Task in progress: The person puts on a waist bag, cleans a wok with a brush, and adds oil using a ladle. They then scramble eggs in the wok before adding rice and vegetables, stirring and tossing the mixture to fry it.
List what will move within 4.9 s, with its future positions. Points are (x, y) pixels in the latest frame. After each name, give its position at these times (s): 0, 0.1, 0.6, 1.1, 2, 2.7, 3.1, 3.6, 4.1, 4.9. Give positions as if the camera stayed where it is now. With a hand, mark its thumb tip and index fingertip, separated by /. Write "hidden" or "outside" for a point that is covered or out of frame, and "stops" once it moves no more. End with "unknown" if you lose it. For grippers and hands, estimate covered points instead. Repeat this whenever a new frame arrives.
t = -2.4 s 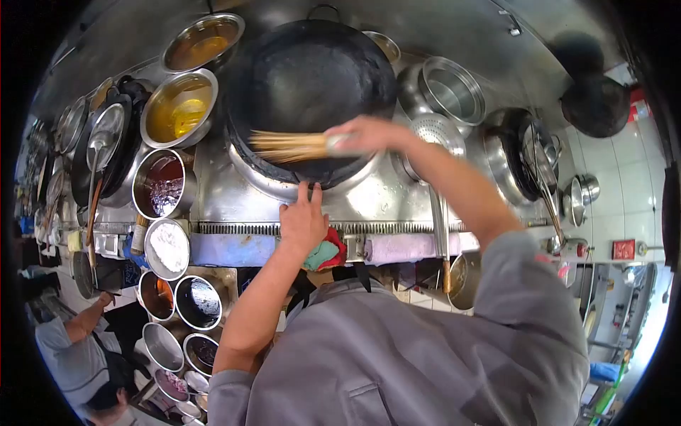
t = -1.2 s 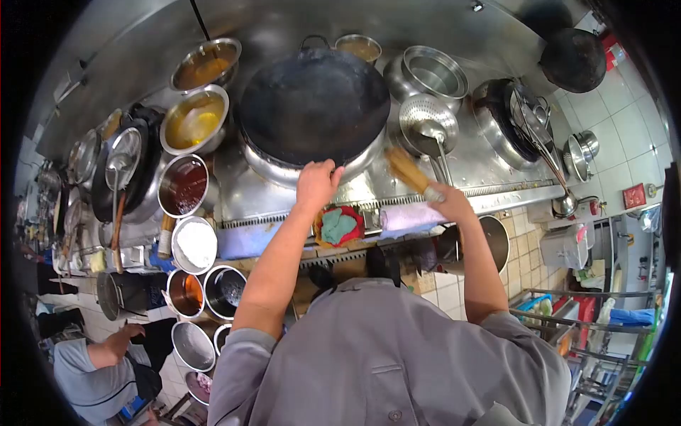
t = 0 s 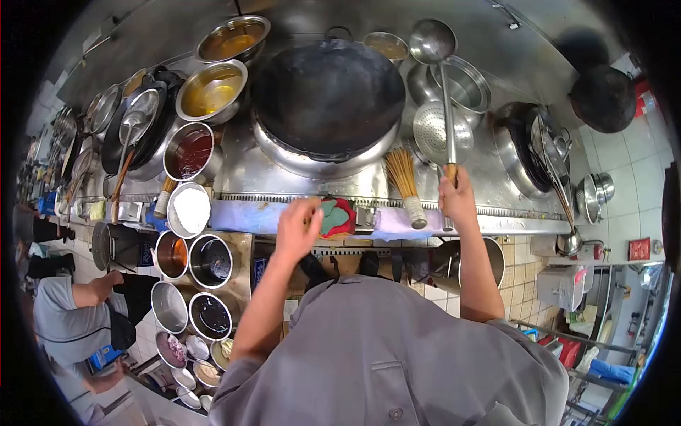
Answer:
long steel ladle with wooden handle: (446, 101) (415, 84) (248, 90) (253, 94) (383, 128) (403, 117) (390, 106) (352, 89) (323, 99) outside
left hand: (320, 214)/(316, 203) (313, 245)/(309, 239) (297, 315)/(292, 314) (295, 299)/(291, 297) (303, 280)/(300, 280) (303, 288)/(298, 291) (339, 316)/(333, 317) (325, 335)/(325, 335) (337, 372)/(338, 371) (381, 382)/(380, 379)
right hand: (443, 178)/(444, 169) (420, 167)/(419, 157) (277, 130)/(277, 116) (279, 111)/(274, 117) (418, 195)/(413, 193) (427, 180)/(425, 168) (414, 163)/(417, 143) (372, 138)/(372, 136) (344, 151)/(333, 146) (393, 403)/(388, 412)

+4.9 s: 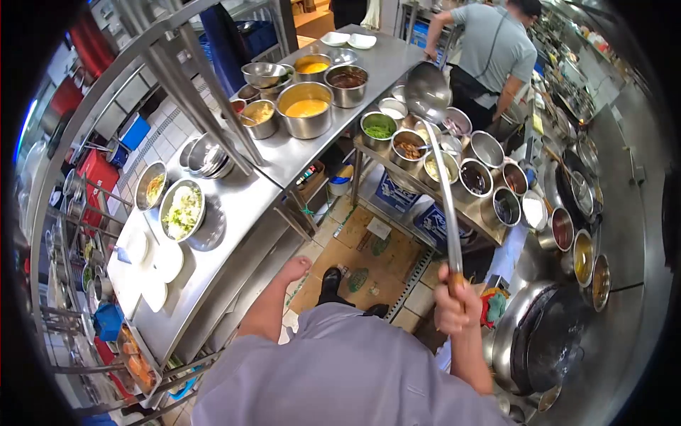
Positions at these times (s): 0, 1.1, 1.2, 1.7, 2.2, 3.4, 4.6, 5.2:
long steel ladle with wooden handle: (445, 186) (299, 113) (300, 113) (306, 104) (336, 120) (557, 376) hidden hidden
steel bowl of rice and chopped vegetables: (182, 210) (216, 214) (230, 212) (283, 169) (315, 158) (577, 278) (388, 141) (372, 138)
left hand: (310, 263)/(310, 265) (216, 244)/(219, 240) (227, 244)/(230, 239) (270, 198)/(278, 195) (300, 182)/(305, 182) (555, 272)/(554, 274) (363, 160)/(366, 161) (359, 161)/(361, 162)
right hand: (462, 285)/(444, 273) (323, 115)/(318, 124) (326, 117)/(320, 126) (334, 113)/(327, 121) (377, 147)/(360, 151) (543, 396)/(540, 399) (456, 131)/(463, 132) (454, 122)/(450, 120)

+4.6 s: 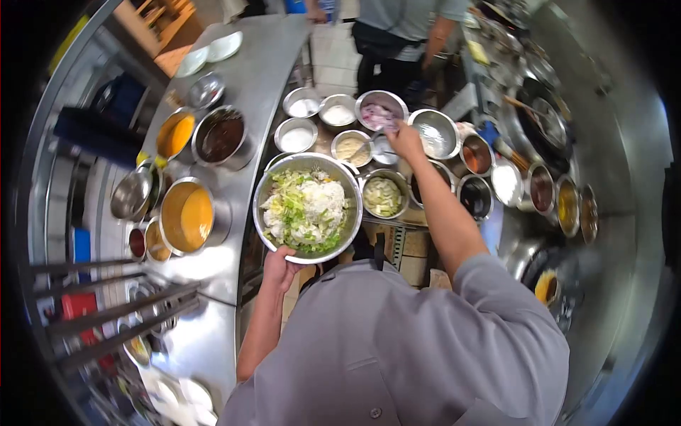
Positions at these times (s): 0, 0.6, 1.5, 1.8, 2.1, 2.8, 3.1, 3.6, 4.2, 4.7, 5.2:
steel bowl of rice and chopped vegetables: (308, 208) (306, 153) (348, 106) (343, 90) (336, 70) (302, 180) (305, 173) (294, 125) (301, 141) (291, 156) (292, 80)
small metal seasoning spoon: hidden (369, 135) (361, 154) (367, 145) (369, 115) (309, 126) (302, 139) (310, 119) (314, 97) (309, 103) (329, 94)
left hand: (291, 250)/(294, 237) (288, 255)/(290, 245) (288, 225)/(288, 217) (283, 209)/(280, 203) (289, 187)/(285, 179) (293, 280)/(291, 268) (302, 274)/(299, 263) (281, 239)/(277, 233) (286, 254)/(280, 247) (286, 262)/(281, 257) (284, 216)/(276, 210)
right hand: (387, 130)/(396, 125) (382, 134)/(376, 131) (366, 153)/(363, 153) (379, 135)/(375, 138) (384, 108)/(379, 109) (315, 124)/(313, 123) (308, 138)/(305, 137) (325, 105)/(322, 109) (323, 88)/(323, 90) (314, 94)/(318, 96) (347, 84)/(342, 87)

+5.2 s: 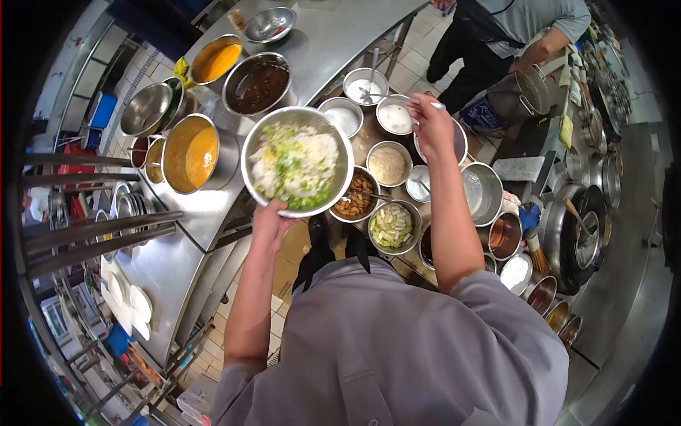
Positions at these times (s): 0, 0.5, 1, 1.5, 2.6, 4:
steel bowl of rice and chopped vegetables: (297, 162) (143, 326) (145, 306) (154, 393) hidden hidden
small metal seasoning spoon: (396, 98) (403, 163) hidden hidden hidden hidden
left hand: (283, 203)/(281, 189) (271, 230)/(290, 214) (187, 296)/(189, 289) (210, 287)/(221, 285) (425, 403)/(426, 401) (368, 270)/(368, 270)
right hand: (421, 98)/(415, 98) (429, 163)/(440, 159) (183, 415)/(182, 407) outside (419, 415)/(425, 418) (444, 408)/(447, 407)

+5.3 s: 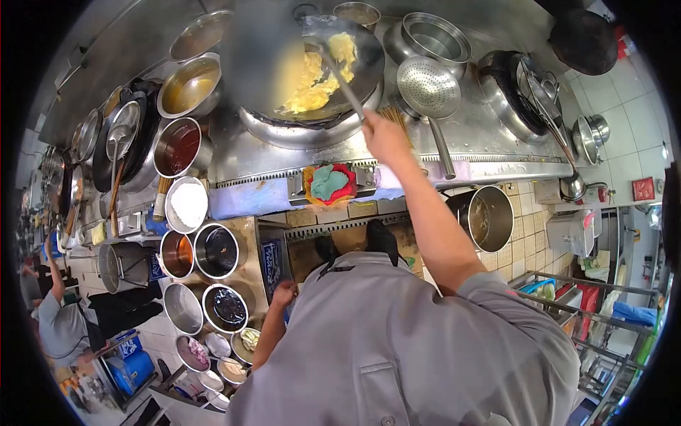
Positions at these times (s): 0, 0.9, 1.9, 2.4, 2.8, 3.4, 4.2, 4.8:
long steel ladle with wooden handle: (340, 83) (346, 97) (338, 54) (365, 71) (375, 93) (370, 106) (362, 85) (345, 68)
large black wok: (314, 69) (314, 69) (314, 69) (314, 69) (309, 67) (306, 71) (302, 73) (304, 81)
left hand: (296, 285)/(295, 283) (303, 245)/(303, 248) (318, 205)/(316, 190) (314, 151)/(311, 139) (337, 119)/(330, 124) (334, 124)/(329, 127) (341, 131)/(333, 136) (348, 168)/(340, 171)
right hand: (364, 129)/(367, 113) (366, 144)/(367, 126) (353, 93)/(357, 77) (396, 111)/(393, 92) (419, 130)/(413, 112) (463, 180)/(450, 143) (441, 143)/(425, 108) (407, 128)/(395, 105)

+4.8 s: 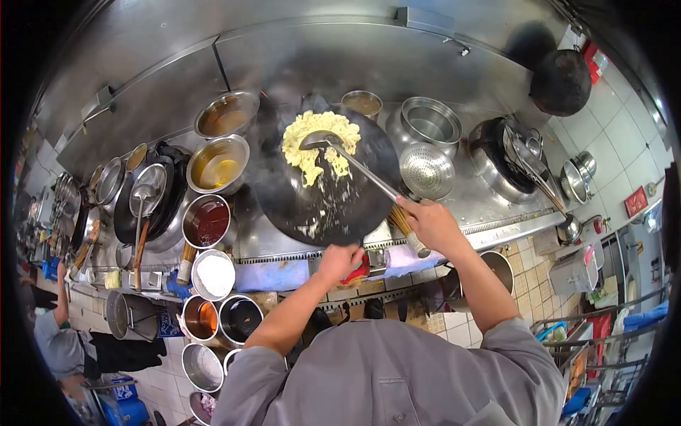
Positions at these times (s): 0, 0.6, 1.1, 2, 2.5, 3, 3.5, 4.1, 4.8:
long steel ladle with wooden handle: (362, 170) (378, 163) (347, 202) (352, 185) (411, 228) (364, 173) (417, 224) (401, 215) (340, 169)
large black wok: (325, 176) (322, 160) (322, 160) (327, 162) (325, 183) (327, 190) (328, 188) (318, 164) (316, 159)
left hand: (363, 252)/(356, 255) (345, 233)/(339, 208) (341, 244)/(334, 210) (341, 214)/(335, 216) (367, 231)/(360, 229) (370, 266)/(362, 271) (370, 228)/(360, 228) (355, 219)/(347, 222) (352, 238)/(344, 212)
right hand: (412, 219)/(402, 200) (406, 202)/(407, 186) (391, 248)/(387, 224) (377, 221)/(373, 203) (493, 269)/(476, 241) (415, 221)/(406, 201) (505, 259)/(489, 238) (468, 256)/(459, 234) (378, 214)/(375, 189)

